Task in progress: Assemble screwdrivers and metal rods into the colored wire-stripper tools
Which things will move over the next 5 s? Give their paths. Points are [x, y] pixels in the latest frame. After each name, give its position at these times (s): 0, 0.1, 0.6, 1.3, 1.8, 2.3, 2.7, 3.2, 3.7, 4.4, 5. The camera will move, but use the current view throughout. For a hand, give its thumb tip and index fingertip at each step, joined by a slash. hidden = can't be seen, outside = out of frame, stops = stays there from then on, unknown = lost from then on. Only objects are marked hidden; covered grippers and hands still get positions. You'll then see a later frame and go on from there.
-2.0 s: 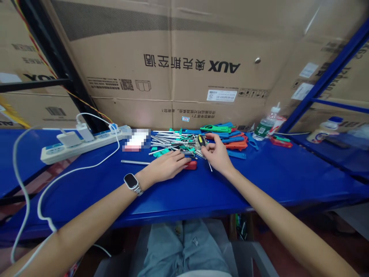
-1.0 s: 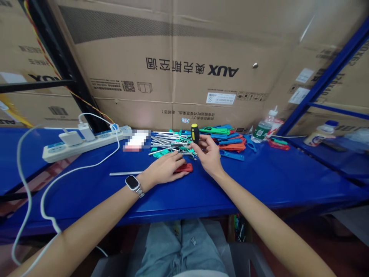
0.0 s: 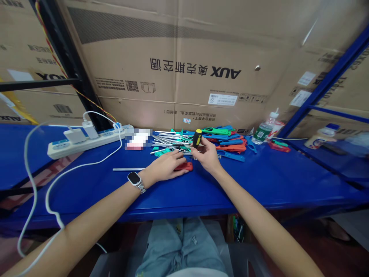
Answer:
left hand: [189, 171]/[185, 167] [188, 171]/[184, 166] [189, 171]/[186, 164] [206, 136]/[192, 134] [204, 133]/[196, 132] [202, 132]/[199, 130] [204, 138]/[195, 132] [202, 137]/[192, 131] [201, 135]/[198, 132] [197, 135]/[194, 131] [200, 137]/[196, 136]
right hand: [188, 148]/[191, 146] [185, 147]/[192, 148] [186, 151]/[185, 152] [187, 147]/[198, 149] [186, 146]/[197, 149] [186, 147]/[195, 149] [186, 146]/[194, 147] [185, 148]/[195, 151] [185, 149]/[191, 151] [187, 149]/[189, 146] [188, 147]/[194, 144]

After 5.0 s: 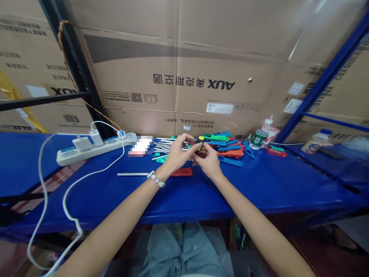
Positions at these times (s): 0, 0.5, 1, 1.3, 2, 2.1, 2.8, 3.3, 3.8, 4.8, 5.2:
black and yellow screwdriver: [199, 147] [193, 146] [195, 146] [193, 145] [201, 143] [205, 142] [206, 159] [209, 161] hidden hidden hidden
red lighter-shaped tool: [180, 172] [180, 172] [180, 172] [180, 172] [180, 172] [180, 172] [184, 172] [183, 172] [184, 171] [191, 160] [185, 159]
silver metal tube: [133, 174] [133, 174] [133, 174] [133, 174] [133, 174] [133, 174] [132, 174] [133, 174] [133, 174] [137, 172] [164, 211]
left hand: [199, 144]/[195, 143] [200, 144]/[195, 139] [196, 141]/[197, 138] [198, 143]/[193, 138] [187, 143]/[186, 145] [190, 158]/[188, 159] [191, 167]/[190, 171] [191, 167]/[189, 171] [191, 166]/[189, 167] [194, 157]/[192, 160] [190, 138]/[189, 141]
right hand: [188, 153]/[194, 151] [189, 153]/[192, 156] [190, 152]/[190, 155] [188, 153]/[193, 156] [195, 147]/[193, 150] [199, 145]/[199, 150] [202, 159]/[209, 164] [202, 159]/[207, 157] [187, 174]/[189, 168] [190, 162]/[191, 161] [193, 138]/[190, 142]

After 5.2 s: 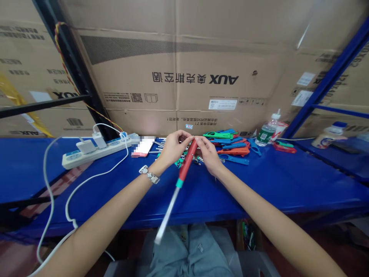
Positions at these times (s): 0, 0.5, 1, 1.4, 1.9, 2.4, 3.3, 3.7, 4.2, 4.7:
red lighter-shaped tool: [188, 159] [191, 166] [193, 166] [193, 165] [195, 162] [199, 148] [195, 179] [199, 179] stops
small green plastic collar: [179, 183] [196, 187] [201, 188] [198, 187] [197, 183] [184, 152] [181, 154] [181, 150] [180, 145] [179, 140]
silver metal tube: [168, 214] [202, 219] [210, 218] [202, 219] [198, 216] [161, 159] [171, 136] [171, 136] stops
left hand: [193, 137]/[192, 140] [184, 147]/[184, 152] [186, 145]/[184, 154] [184, 144]/[181, 152] [183, 158]/[181, 161] [191, 156]/[191, 149] [182, 139]/[183, 149] [183, 140]/[184, 149] [185, 140]/[187, 151] [180, 135]/[179, 140]
right hand: [195, 137]/[193, 141] [185, 142]/[187, 147] [186, 143]/[190, 146] [188, 142]/[191, 146] [192, 140]/[196, 145] [205, 138]/[205, 143] [178, 154]/[179, 161] [180, 150]/[181, 160] [179, 149]/[181, 157] [182, 147]/[180, 156]

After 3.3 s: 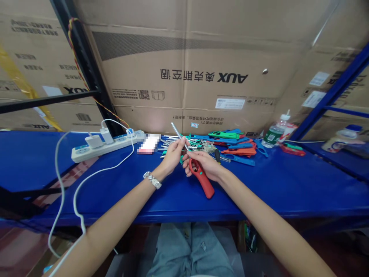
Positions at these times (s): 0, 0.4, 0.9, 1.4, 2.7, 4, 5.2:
red lighter-shaped tool: [201, 178] [205, 178] [207, 180] [207, 177] [207, 175] [195, 153] [192, 138]
small green plastic collar: [187, 152] [187, 148] [186, 143] [186, 137] hidden hidden hidden
silver metal tube: [178, 133] [179, 133] [182, 132] [181, 133] [191, 134] [173, 128] [172, 134]
left hand: [189, 137]/[189, 147] [190, 137]/[190, 148] [192, 138]/[193, 149] [187, 132]/[186, 138] [180, 149]/[184, 146] [187, 140]/[188, 141] [187, 136]/[188, 135]
right hand: [185, 152]/[185, 159] [186, 148]/[186, 157] [186, 147]/[187, 155] [189, 145]/[186, 154] [193, 141]/[194, 152] [187, 154]/[185, 151] [193, 138]/[190, 139]

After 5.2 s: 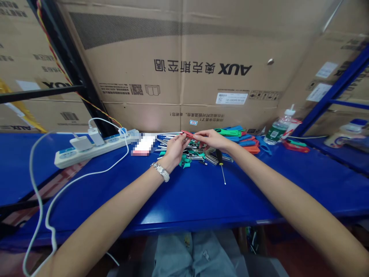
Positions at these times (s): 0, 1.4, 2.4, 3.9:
red lighter-shaped tool: [192, 137] [197, 153] [177, 162] [222, 147]
left hand: [186, 135]/[187, 134] [191, 135]/[190, 134] [181, 127]/[183, 133] [225, 115]/[217, 121]
right hand: [193, 137]/[189, 138] [189, 136]/[192, 139] [194, 136]/[188, 132] [220, 134]/[216, 136]

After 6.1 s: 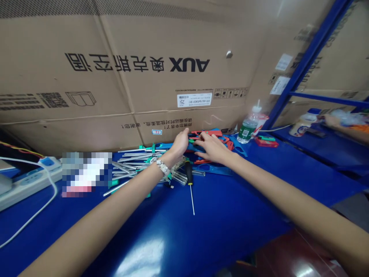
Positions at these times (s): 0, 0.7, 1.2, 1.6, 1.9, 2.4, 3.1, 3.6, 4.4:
black and yellow screwdriver: [190, 178] [190, 178] [190, 178] [190, 178] [190, 178] [191, 180] [175, 167] [158, 167] [158, 178]
blue lighter-shaped tool: [164, 146] [163, 147] [159, 139] [158, 149] [153, 220] [153, 216] [153, 215] [151, 215] [151, 212]
left hand: [189, 127]/[194, 132] [138, 158]/[147, 162] [149, 169]/[153, 164] [147, 180]/[148, 172] [139, 240]/[140, 230] [153, 221]/[154, 207] [165, 216]/[165, 202] [163, 214]/[161, 202] [162, 213]/[161, 201]
right hand: [196, 153]/[194, 145] [171, 148]/[168, 145] [169, 142]/[166, 136] [171, 154]/[167, 146] [170, 211]/[164, 198] [186, 179]/[189, 177] [171, 169]/[177, 158] [158, 177]/[168, 165] [146, 192]/[161, 177]

